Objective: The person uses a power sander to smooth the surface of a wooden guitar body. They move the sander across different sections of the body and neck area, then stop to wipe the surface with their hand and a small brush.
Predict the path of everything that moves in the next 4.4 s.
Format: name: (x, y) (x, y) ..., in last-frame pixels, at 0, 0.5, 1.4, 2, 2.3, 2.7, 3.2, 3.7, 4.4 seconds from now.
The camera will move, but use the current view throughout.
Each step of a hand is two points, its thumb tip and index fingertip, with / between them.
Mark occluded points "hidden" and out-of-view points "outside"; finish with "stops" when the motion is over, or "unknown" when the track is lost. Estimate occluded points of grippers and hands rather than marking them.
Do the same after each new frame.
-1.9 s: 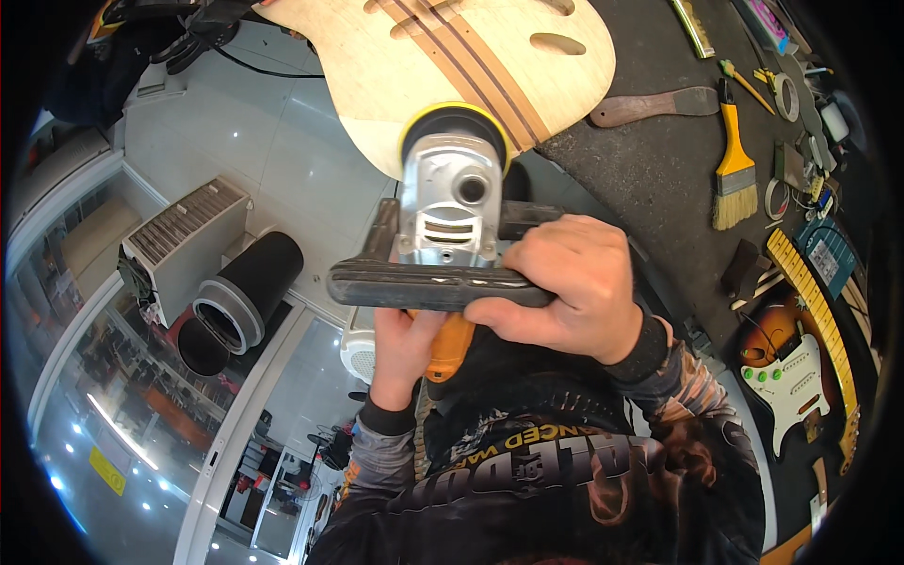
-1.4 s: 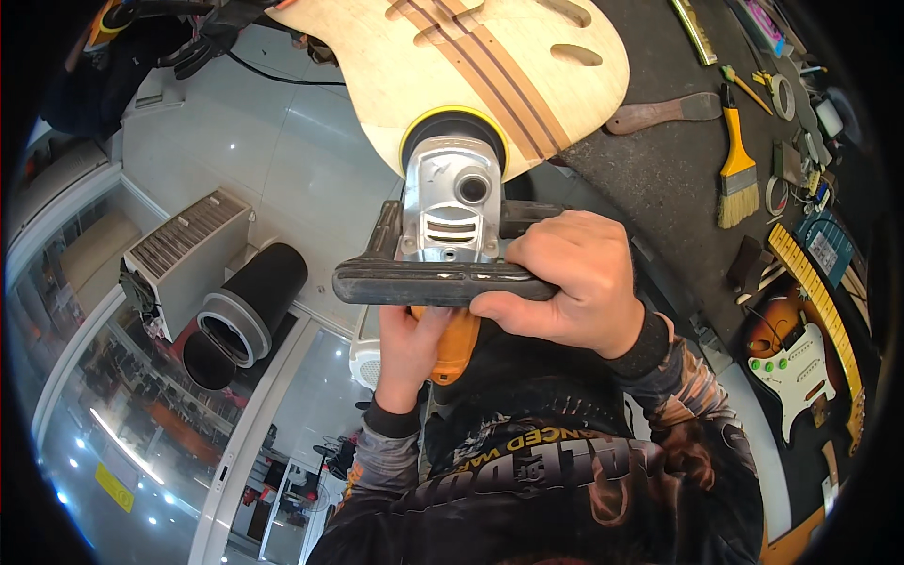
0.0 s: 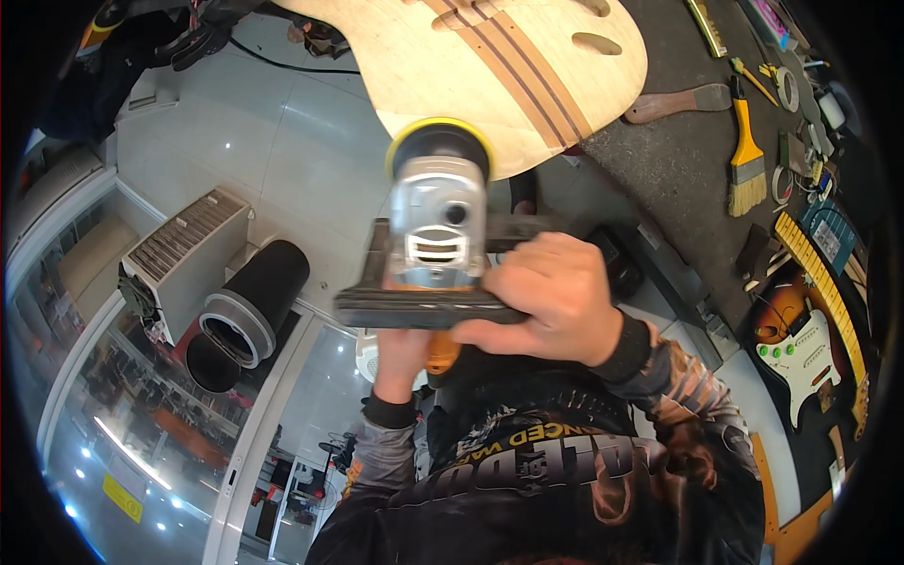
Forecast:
orange and silver power sander: (434, 257) (344, 235) (357, 234) (348, 237) (341, 226) (358, 237) (407, 261) (457, 267) (319, 333)
left hand: (429, 301)/(416, 280) (358, 284)/(344, 262) (370, 279)/(358, 261) (357, 283)/(350, 272) (351, 275)/(346, 261) (358, 280)/(354, 262) (409, 300)/(371, 256) (453, 306)/(422, 267) (330, 365)/(327, 330)
right hand: (457, 334)/(510, 299) (355, 306)/(421, 274) (369, 306)/(420, 274) (358, 311)/(410, 276) (350, 296)/(408, 264) (361, 307)/(427, 279) (425, 337)/(463, 296) (486, 345)/(527, 310) (412, 373)/(398, 344)

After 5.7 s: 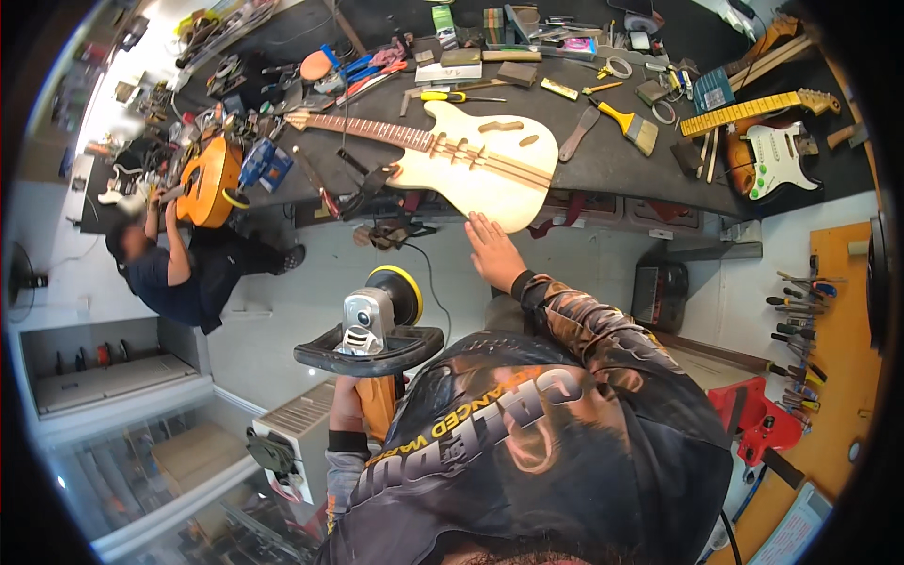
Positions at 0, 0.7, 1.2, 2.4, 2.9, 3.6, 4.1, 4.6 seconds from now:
orange and silver power sander: (367, 343) (310, 269) (308, 272) (328, 323) (324, 334) (319, 327) stops
left hand: (352, 368)/(384, 354) (288, 283)/(322, 283) (286, 288)/(310, 278) (309, 336)/(325, 326) stops
right hand: (482, 254)/(475, 223) (513, 225)/(528, 201) (471, 221)/(486, 195) (445, 246)/(430, 220) (527, 159)/(540, 134) (499, 183)/(506, 153) (480, 200)/(489, 171) (496, 183)/(507, 154)

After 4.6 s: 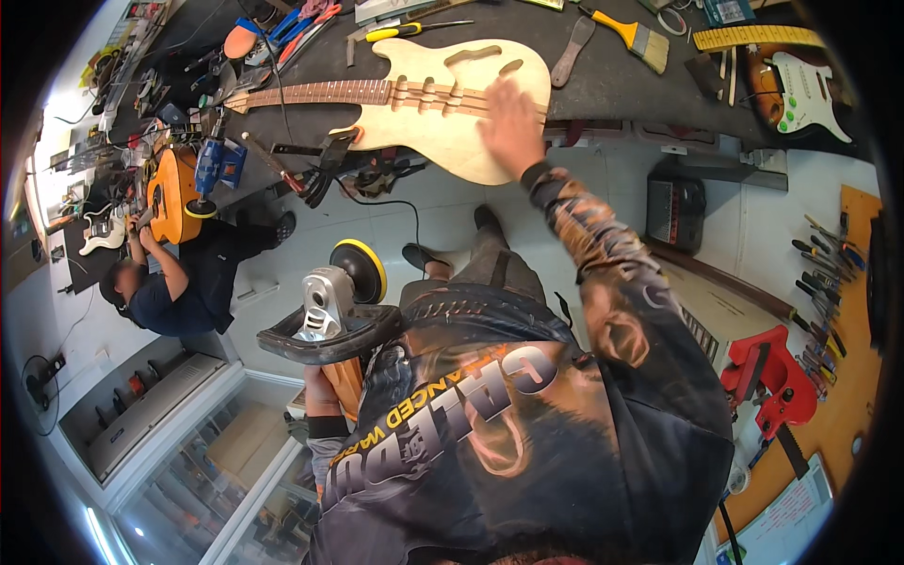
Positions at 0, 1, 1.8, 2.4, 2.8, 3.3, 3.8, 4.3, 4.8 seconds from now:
orange and silver power sander: (326, 323) (348, 309) (415, 203) (423, 188) (436, 183) (451, 180) (455, 175) (457, 168) (456, 163)
left hand: (314, 350)/(327, 328) (336, 337)/(364, 314) (412, 240)/(412, 228) (419, 223)/(419, 210) (433, 215)/(431, 202) (451, 214)/(448, 199) (452, 208)/(449, 193) (449, 202)/(446, 185) (449, 194)/(447, 181)
right hand: (480, 123)/(487, 87) (440, 231)/(436, 228) (408, 212)/(430, 186) (423, 183)/(448, 164) (440, 180)/(465, 161) (459, 180)/(475, 163) (464, 182)/(479, 161) (464, 175)/(484, 157) (466, 171)/(488, 155)

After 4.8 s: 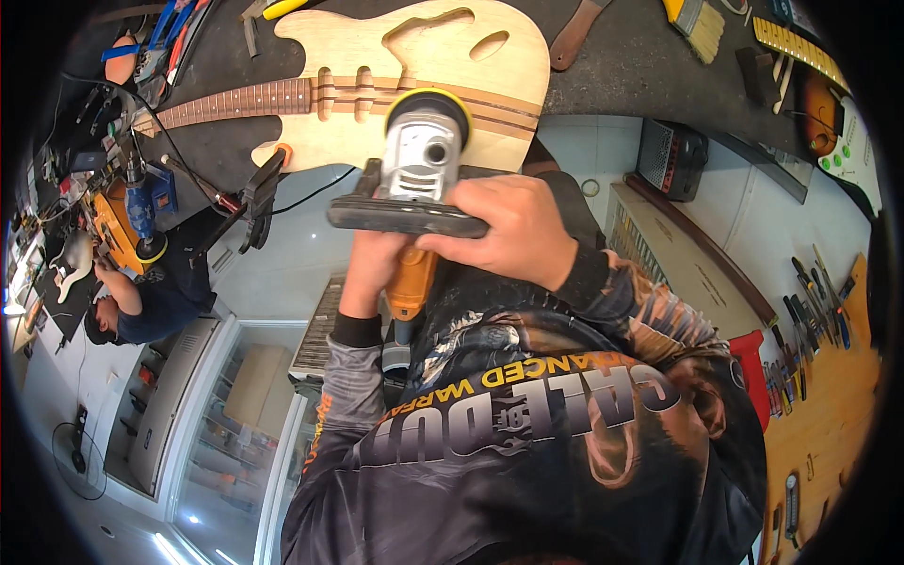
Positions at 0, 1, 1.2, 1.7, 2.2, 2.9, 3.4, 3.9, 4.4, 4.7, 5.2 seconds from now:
orange and silver power sander: (415, 195) (410, 182) (449, 183) (405, 162) (390, 156) (386, 156) (464, 179) (327, 241) (344, 235) (332, 232) (377, 165)
left hand: (412, 220)/(408, 194) (406, 203)/(403, 177) (438, 205)/(433, 180) (392, 191)/(399, 165) (382, 191)/(391, 170) (377, 190)/(384, 169) (456, 208)/(446, 173) (314, 264)/(343, 244) (325, 256)/(347, 245) (318, 252)/(340, 248) (366, 196)/(370, 165)
right hand: (428, 240)/(457, 212) (418, 227)/(459, 197) (452, 232)/(490, 205) (409, 206)/(451, 174) (390, 201)/(431, 167) (391, 203)/(429, 166) (528, 191)/(536, 172) (463, 174)/(459, 108) (476, 164)/(454, 110) (458, 220)/(432, 184) (372, 232)/(372, 165)

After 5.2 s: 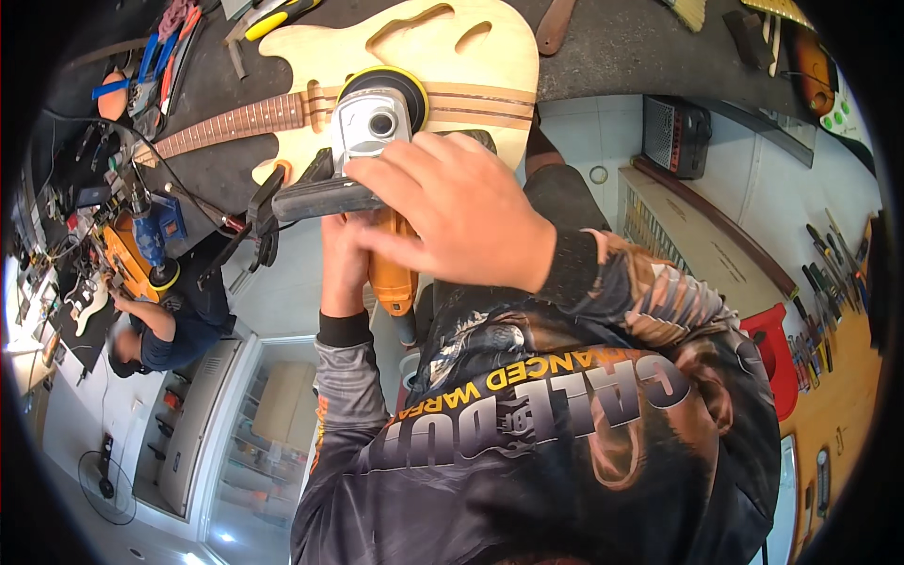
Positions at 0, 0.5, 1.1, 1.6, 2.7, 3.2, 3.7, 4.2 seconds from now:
orange and silver power sander: (373, 172) (441, 159) (456, 160) (456, 161) (457, 160) (449, 184) (448, 144) (455, 125)
left hand: (367, 205)/(369, 174) (431, 195)/(424, 165) (447, 198)/(437, 168) (447, 199)/(437, 167) (439, 210)/(434, 186) (462, 307)/(431, 260) (458, 284)/(428, 253) (447, 273)/(419, 237)
right hand: (372, 240)/(364, 173) (437, 211)/(466, 169) (455, 211)/(482, 171) (453, 212)/(477, 165) (458, 207)/(465, 160) (454, 233)/(451, 181) (452, 186)/(459, 134) (460, 161)/(464, 107)

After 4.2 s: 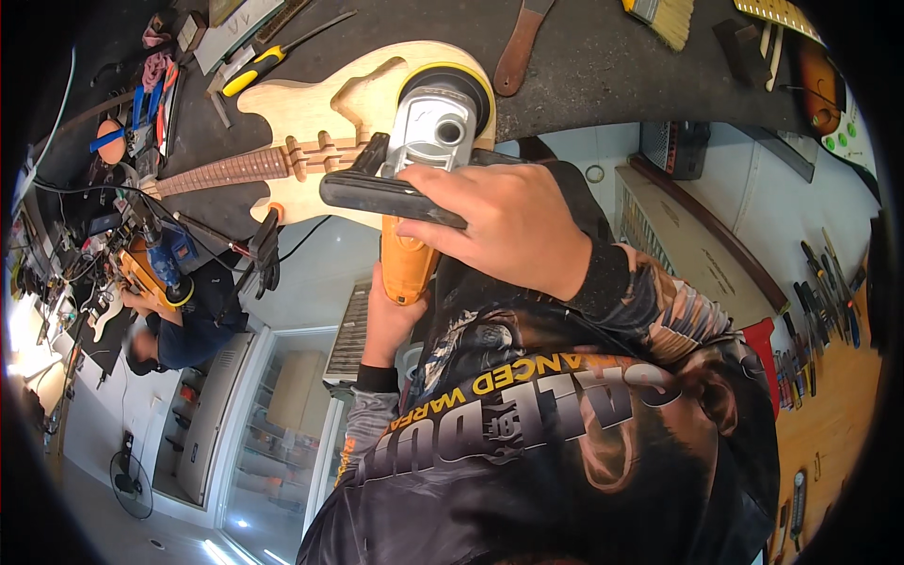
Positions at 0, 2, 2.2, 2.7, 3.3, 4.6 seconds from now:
orange and silver power sander: (422, 169) (404, 191) (404, 164) (406, 174) (412, 183) (400, 143)
left hand: (429, 294)/(403, 261) (415, 308)/(387, 264) (399, 282)/(375, 250) (395, 289)/(376, 257) (388, 295)/(372, 262) (391, 276)/(371, 244)
right hand: (408, 235)/(411, 182) (391, 262)/(397, 209) (386, 231)/(397, 183) (394, 246)/(406, 190) (408, 252)/(411, 203) (381, 206)/(394, 148)

